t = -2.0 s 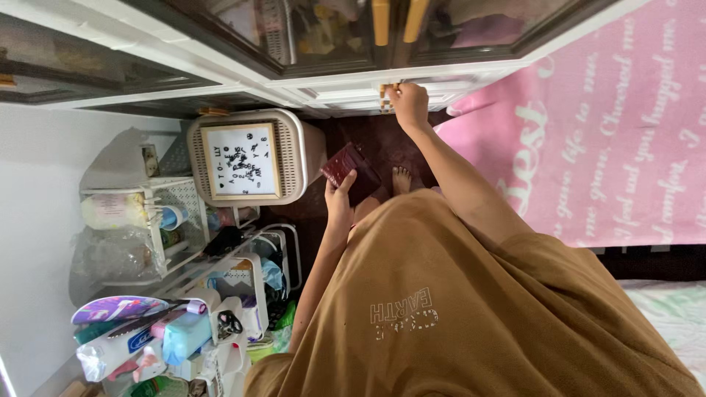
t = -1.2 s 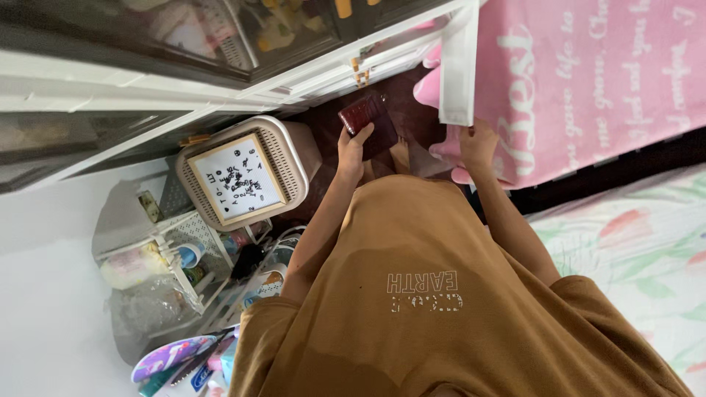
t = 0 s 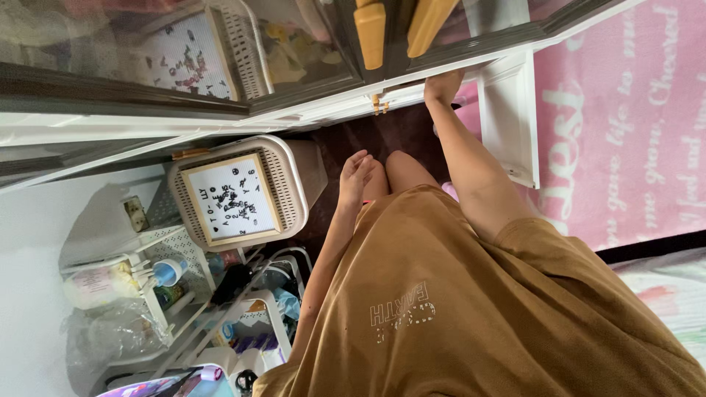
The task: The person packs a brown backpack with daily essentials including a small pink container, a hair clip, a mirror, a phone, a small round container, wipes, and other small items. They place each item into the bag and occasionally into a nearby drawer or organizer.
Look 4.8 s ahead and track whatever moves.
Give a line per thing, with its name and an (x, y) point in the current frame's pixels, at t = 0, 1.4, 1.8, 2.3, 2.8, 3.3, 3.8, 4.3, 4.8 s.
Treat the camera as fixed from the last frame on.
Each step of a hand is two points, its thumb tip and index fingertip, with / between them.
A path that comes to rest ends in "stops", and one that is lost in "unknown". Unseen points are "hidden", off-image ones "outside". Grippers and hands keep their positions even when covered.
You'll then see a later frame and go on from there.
black wallet with green cards: hidden hidden hidden hidden hidden hidden hidden (514, 378) outside
left hand: (365, 159)/(365, 152) (475, 293)/(478, 290) (496, 356)/(494, 352) (499, 387)/(504, 385) (510, 365)/(517, 377) (508, 356)/(502, 359) (505, 353)/(502, 359) (506, 351)/(500, 355) outside
right hand: (431, 59)/(439, 53) (464, 343)/(504, 358) (478, 392)/outside outside (489, 366)/(502, 366) (488, 344)/(487, 342) (484, 333)/(485, 334) (501, 382)/(507, 385) outside

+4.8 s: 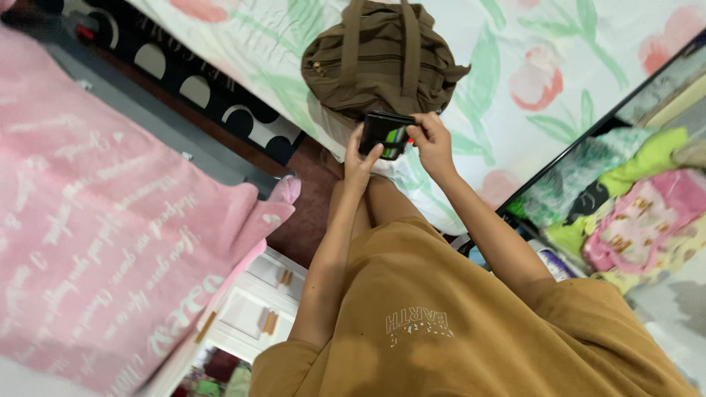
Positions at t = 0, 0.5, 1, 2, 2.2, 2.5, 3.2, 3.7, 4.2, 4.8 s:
black wallet with green cards: (386, 136) (297, 204) (210, 373) (227, 390) (226, 372) (221, 354) hidden hidden hidden (197, 359)
left hand: (381, 145)/(368, 122) (309, 209)/(300, 194) (238, 356)/(233, 343) (245, 366)/(246, 365) (239, 355)/(239, 358) (218, 347)/(223, 346) (231, 346)/(230, 345) (230, 341)/(231, 339) (210, 347)/(210, 345) (249, 357)/(233, 371)
right hand: (409, 126)/(408, 120) (334, 173)/(329, 173) (246, 354)/(233, 339) (221, 373)/(205, 376) (225, 357)/(213, 362) (222, 342)/(214, 346) (235, 345)/(216, 359) (239, 339)/(218, 348) (234, 328)/(212, 333) (236, 355)/(215, 360)

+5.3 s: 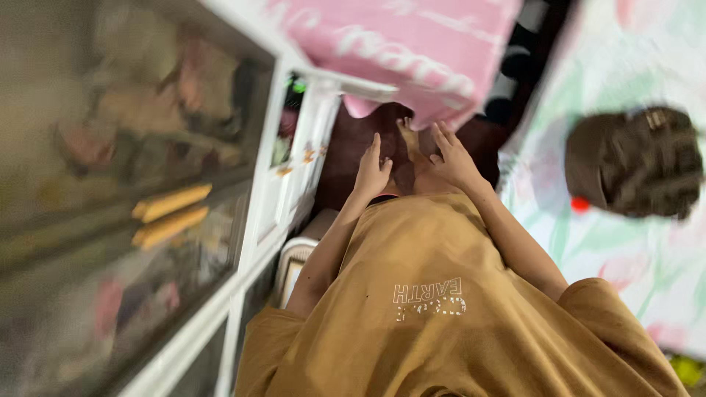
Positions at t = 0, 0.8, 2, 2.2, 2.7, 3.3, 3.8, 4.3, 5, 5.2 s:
round beige coin purse: hidden hidden hidden hidden hidden (617, 177) (614, 177) (560, 149) (379, 180) (350, 167)
left hand: (390, 161)/(376, 133) (528, 167)/(536, 156) (588, 156)/(583, 158) (586, 156)/(582, 160) (584, 156)/(586, 163) (574, 163)/(596, 160) (566, 178)/(585, 143) (560, 153)/(545, 133) (373, 186)/(362, 171) (349, 182)/(345, 173)
right hand: (433, 158)/(435, 123) (558, 213)/(571, 200) (584, 177)/(581, 169) (576, 162)/(576, 160) (564, 165)/(562, 165) (616, 193)/(618, 195) (614, 194)/(613, 198) (588, 164)/(578, 159) (398, 185)/(391, 171) (367, 169)/(359, 158)

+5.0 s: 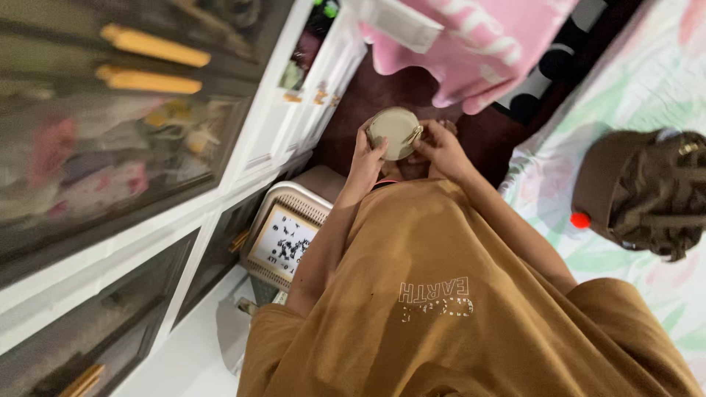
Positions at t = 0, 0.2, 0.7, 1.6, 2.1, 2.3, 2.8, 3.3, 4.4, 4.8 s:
small white cabinet door: (395, 20) (395, 20) (395, 20) (395, 20) (374, 27) (348, 47) (325, 47) (327, 28) (327, 28) hidden
round beige coin purse: (394, 133) (366, 114) (320, 55) hidden hidden hidden hidden hidden hidden hidden
left hand: (386, 138)/(378, 120) (360, 129)/(358, 120) (329, 85)/(312, 81) (334, 79)/(331, 73) (336, 107)/(333, 101) (327, 114)/(312, 107) (316, 130)/(300, 123) (357, 106)/(351, 96) (615, 157)/(620, 153) (623, 180)/(632, 184)
right hand: (412, 142)/(409, 126) (384, 118)/(379, 104) (337, 40)/(321, 30) (344, 44)/(330, 40) (374, 17)/(381, 20) (337, 38)/(351, 39) (312, 37)/(309, 44) (406, 57)/(406, 57) (597, 204)/(621, 203) (600, 193)/(631, 195)

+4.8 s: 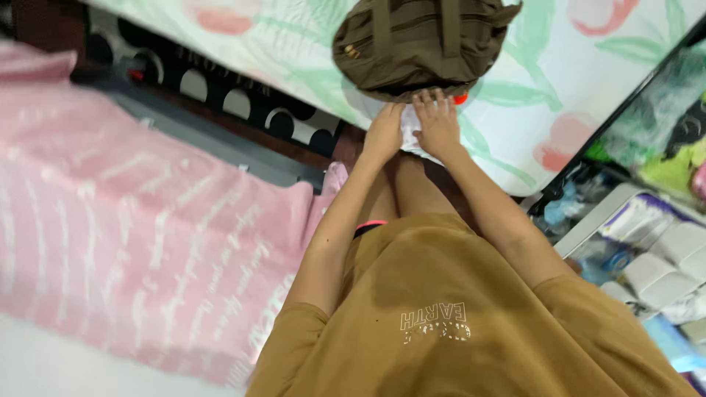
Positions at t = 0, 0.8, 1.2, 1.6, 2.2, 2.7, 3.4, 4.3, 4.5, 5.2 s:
brown backpack with orange pompom: (421, 44) (421, 44) (421, 44) (421, 44) (411, 52) (408, 58) (407, 61) (425, 36) (425, 42) (416, 48)
left hand: (396, 124)/(400, 107) (383, 122)/(388, 111) (388, 119)/(393, 103) (457, 96)/(452, 93) (463, 94)/(457, 94) (428, 95)/(426, 95) (355, 95)/(351, 96) (397, 63)/(380, 17) (399, 125)/(412, 107) (360, 48)/(344, 31)
right hand: (414, 135)/(416, 97) (392, 98)/(406, 96) (394, 100)/(403, 103) (463, 106)/(481, 91) (467, 96)/(473, 96) (471, 81)/(476, 91) (471, 82)/(479, 96) (435, 81)/(439, 68) (466, 142)/(453, 130) (476, 36)/(493, 31)

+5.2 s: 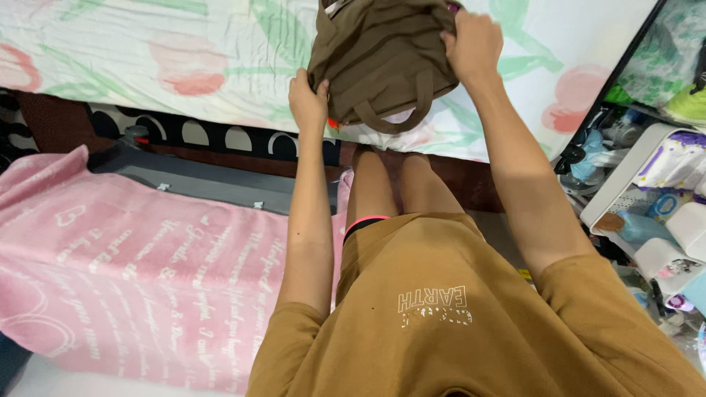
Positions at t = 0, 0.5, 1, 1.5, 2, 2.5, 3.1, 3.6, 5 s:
brown backpack with orange pompom: (384, 61) (435, 89) (455, 86) (454, 94) (453, 94) (455, 100) (461, 106) (454, 103) (452, 103)
left hand: (327, 81)/(307, 69) (367, 96)/(353, 88) (370, 102)/(364, 95) (378, 114)/(374, 99) (381, 109)/(371, 109) (382, 134)/(387, 127) (399, 152)/(400, 152) (400, 112)/(429, 77) (387, 101)/(408, 62)
right hand: (443, 34)/(459, 25) (501, 104)/(518, 109) (454, 100)/(463, 87) (379, 108)/(388, 104) (409, 111)/(415, 102) (518, 117)/(526, 114) (506, 123)/(502, 109) (455, 169)/(453, 161) (493, 75)/(488, 64)

